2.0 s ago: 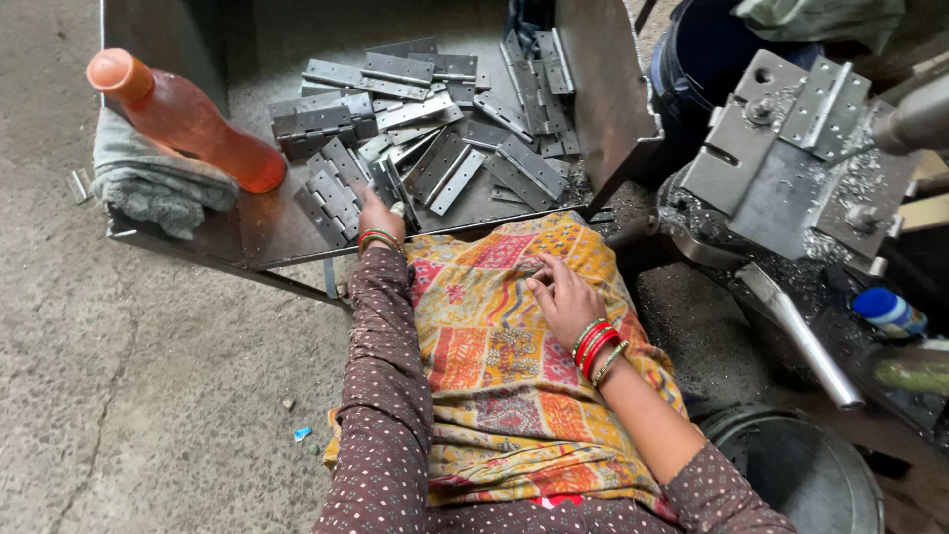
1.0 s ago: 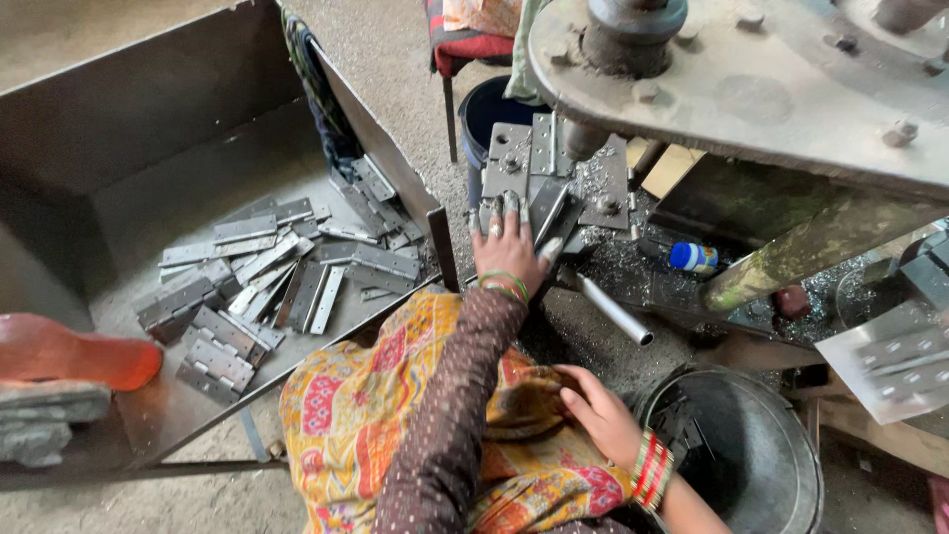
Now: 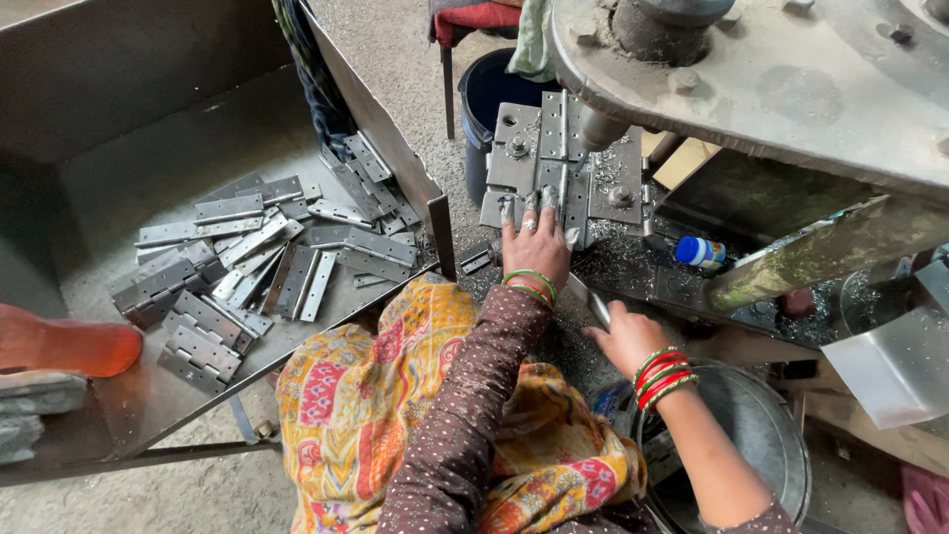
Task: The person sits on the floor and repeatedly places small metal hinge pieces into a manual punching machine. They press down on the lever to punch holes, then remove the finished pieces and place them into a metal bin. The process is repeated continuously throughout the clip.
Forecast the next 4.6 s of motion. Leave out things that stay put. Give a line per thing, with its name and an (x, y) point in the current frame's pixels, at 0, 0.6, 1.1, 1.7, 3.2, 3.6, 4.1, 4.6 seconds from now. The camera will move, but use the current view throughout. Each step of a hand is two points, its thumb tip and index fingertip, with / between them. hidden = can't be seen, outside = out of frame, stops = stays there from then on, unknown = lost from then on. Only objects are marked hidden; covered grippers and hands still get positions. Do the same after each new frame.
metal lever handle: (596, 307) (576, 339) (578, 337) (576, 342) (591, 321) (593, 321) (590, 322) (585, 323)
steel butt hinge: (562, 200) (558, 200) (560, 177) (562, 160) (569, 244) (532, 204) (560, 218) (558, 202)
left hand: (556, 242)/(552, 226) (549, 242)/(547, 221) (553, 227)/(549, 216) (559, 212)/(554, 207) (564, 274)/(568, 253) (571, 215)/(565, 206) (584, 274)/(587, 237) (558, 237)/(550, 224)
right hand: (588, 332)/(618, 321) (574, 359)/(591, 347) (570, 356)/(587, 352) (570, 361)/(586, 354) (606, 333)/(629, 313) (601, 335)/(614, 321) (599, 335)/(610, 324) (594, 344)/(609, 328)

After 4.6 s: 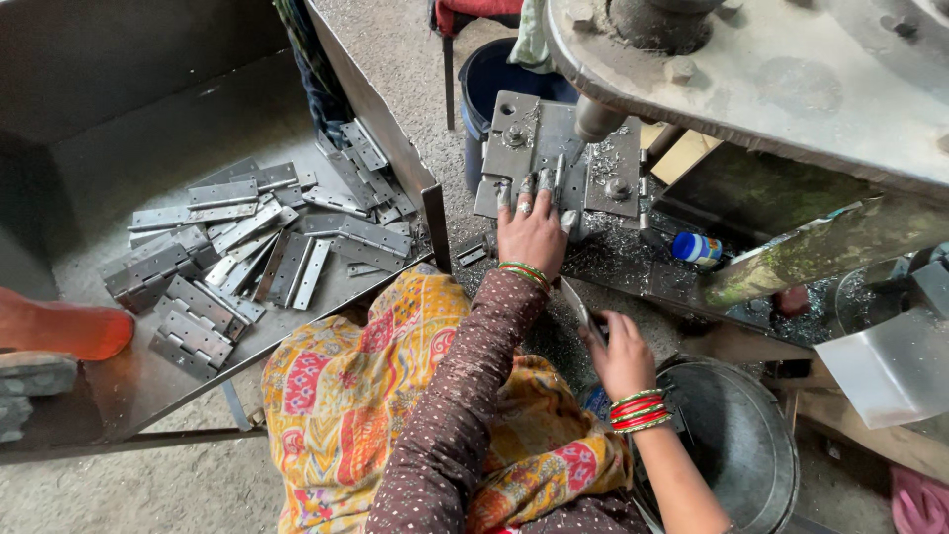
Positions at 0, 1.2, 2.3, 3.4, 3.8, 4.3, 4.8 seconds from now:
metal lever handle: (580, 311) (583, 320) (574, 334) (587, 295) stops
steel butt hinge: (558, 188) (562, 163) (563, 133) stops
steel butt hinge: (300, 271) (300, 271) (300, 271) (299, 265) (308, 270) (331, 284) (329, 281)
left hand: (555, 223)/(548, 210) (555, 208)/(554, 205) (544, 179)/(548, 173) (319, 275)/(310, 274) (295, 285)/(301, 289) (342, 291)/(315, 302) (345, 288)/(320, 296)
right hand: (588, 333)/(603, 318) (577, 349)/(601, 335) (565, 350)/(581, 345) (600, 313)/(604, 306) (597, 323)/(605, 314) stops

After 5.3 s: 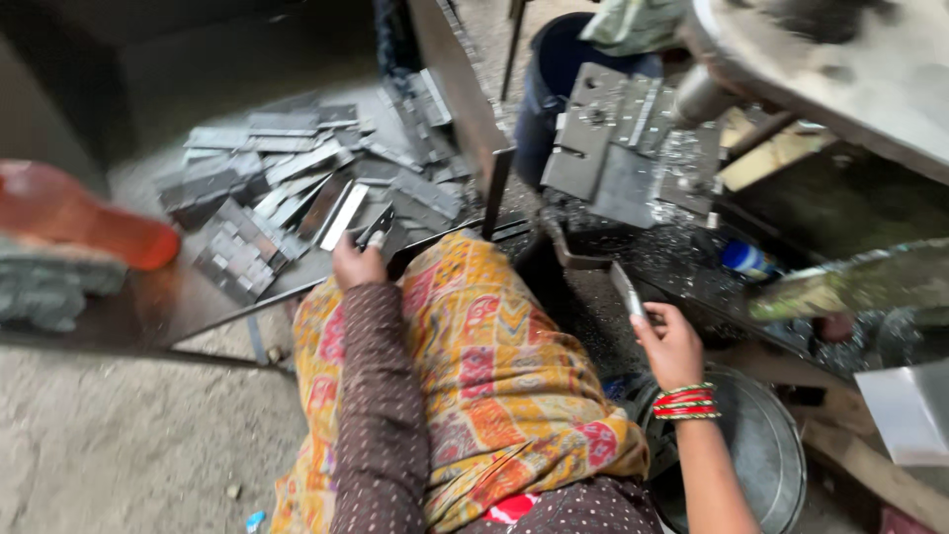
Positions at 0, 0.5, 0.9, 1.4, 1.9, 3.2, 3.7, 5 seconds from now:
metal lever handle: (629, 295) (628, 302) (627, 306) (598, 322) (616, 312) (614, 320) (611, 322) (630, 305)
steel butt hinge: (375, 230) (591, 203) (632, 190) (634, 172) (634, 158) (648, 122) (652, 116) (596, 173)
left hand: (379, 230)/(365, 228) (576, 243)/(581, 228) (612, 234)/(609, 215) (612, 213)/(611, 199) (615, 203)/(612, 191) (622, 167)/(622, 163) (623, 161)/(619, 161) (625, 198)/(624, 177)
right hand: (636, 317)/(645, 308) (627, 323)/(640, 312) (628, 325)/(643, 313) (590, 337)/(608, 336) (607, 343)/(625, 343) (605, 343)/(621, 351) (597, 339)/(613, 342) (644, 318)/(665, 308)

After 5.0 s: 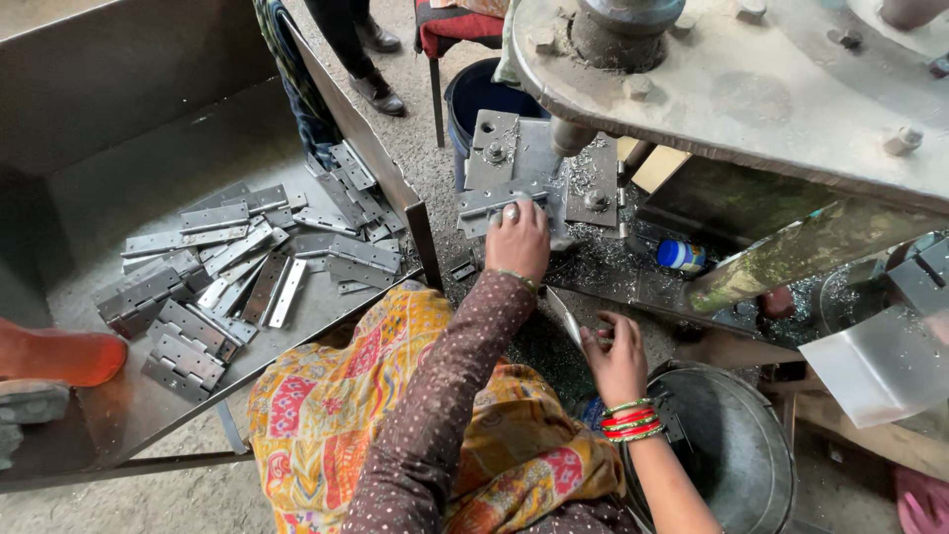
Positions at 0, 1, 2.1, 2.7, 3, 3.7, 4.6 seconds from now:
metal lever handle: (569, 320) (565, 318) (560, 346) (559, 348) (565, 341) (595, 332) (589, 331)
steel butt hinge: (503, 208) (533, 205) (531, 187) (536, 173) (534, 155) (537, 143) (537, 143)
steel butt hinge: (276, 291) (276, 291) (276, 291) (276, 291) (276, 291) (276, 291) (358, 213)
left hand: (536, 224)/(531, 205) (532, 243)/(526, 232) (527, 234)/(523, 225) (530, 225)/(528, 215) (527, 199)/(526, 190) (343, 275)/(317, 258) (357, 250)/(345, 235)
right hand: (584, 331)/(602, 316) (568, 341)/(592, 321) (554, 366)/(572, 361) (552, 367)/(569, 366) (556, 366)/(575, 366) (616, 316)/(602, 323) (601, 328)/(598, 329)

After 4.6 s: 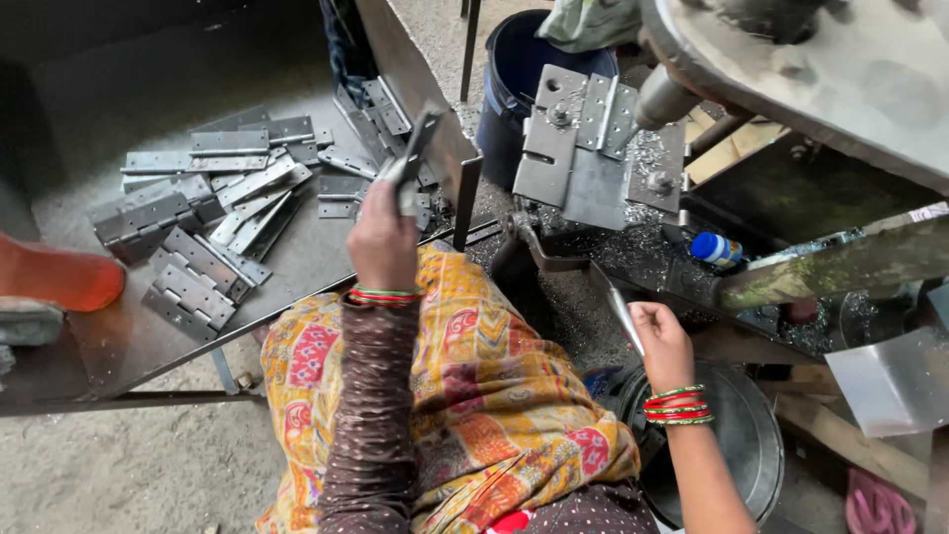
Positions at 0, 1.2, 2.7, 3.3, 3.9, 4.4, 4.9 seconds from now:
metal lever handle: (623, 311) (616, 298) (572, 325) (569, 319) (573, 323) (591, 317) (598, 296)
steel butt hinge: (414, 151) (578, 181) (602, 180) (596, 152) (608, 132) (614, 116) (618, 123)
left hand: (407, 193)/(396, 174) (554, 208)/(566, 182) (587, 212)/(579, 200) (585, 193)/(578, 184) (595, 180)/(585, 173) (593, 162)/(589, 159) (594, 182)/(591, 181)
right hand: (637, 310)/(631, 310) (630, 313)/(632, 308) (567, 335)/(583, 332) (568, 336)/(584, 330) (567, 336)/(583, 336) (583, 340)/(600, 345) (606, 323)/(622, 324)

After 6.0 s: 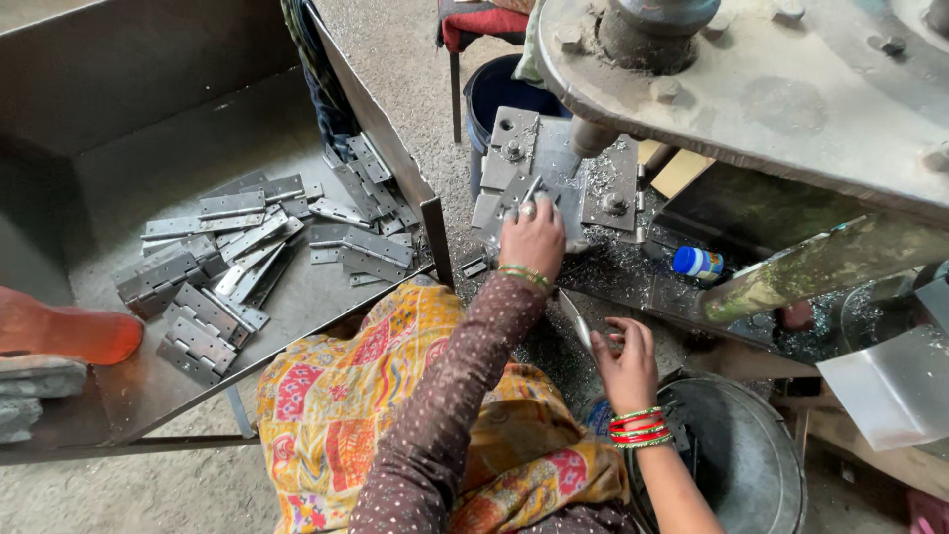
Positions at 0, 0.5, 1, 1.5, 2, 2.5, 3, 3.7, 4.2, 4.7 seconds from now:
metal lever handle: (578, 322) (574, 319) (562, 343) (564, 344) (575, 332) (575, 336) (570, 339) (573, 321) (580, 323) (572, 348)
steel butt hinge: (520, 206) (557, 208) (551, 202) (550, 183) (559, 168) (558, 164) (553, 143) (561, 146) stops
steel butt hinge: hidden hidden hidden hidden hidden hidden hidden hidden (272, 277) (306, 289)
left hand: (553, 224)/(548, 201) (556, 236)/(547, 226) (543, 245)/(535, 224) (542, 218)/(537, 208) (550, 215)/(549, 208) (545, 222)/(545, 224) (540, 202)/(542, 205) (252, 295)/(237, 292) (265, 302)/(256, 290) (286, 304)/(272, 296)
right hand: (595, 333)/(611, 321) (589, 338)/(609, 323) (554, 367)/(572, 359) (559, 360)/(574, 359) (572, 365)/(596, 364) (569, 365)/(588, 363) (563, 359)/(581, 357) (562, 351)/(579, 341) (571, 349)/(592, 346) (565, 366)/(581, 360)

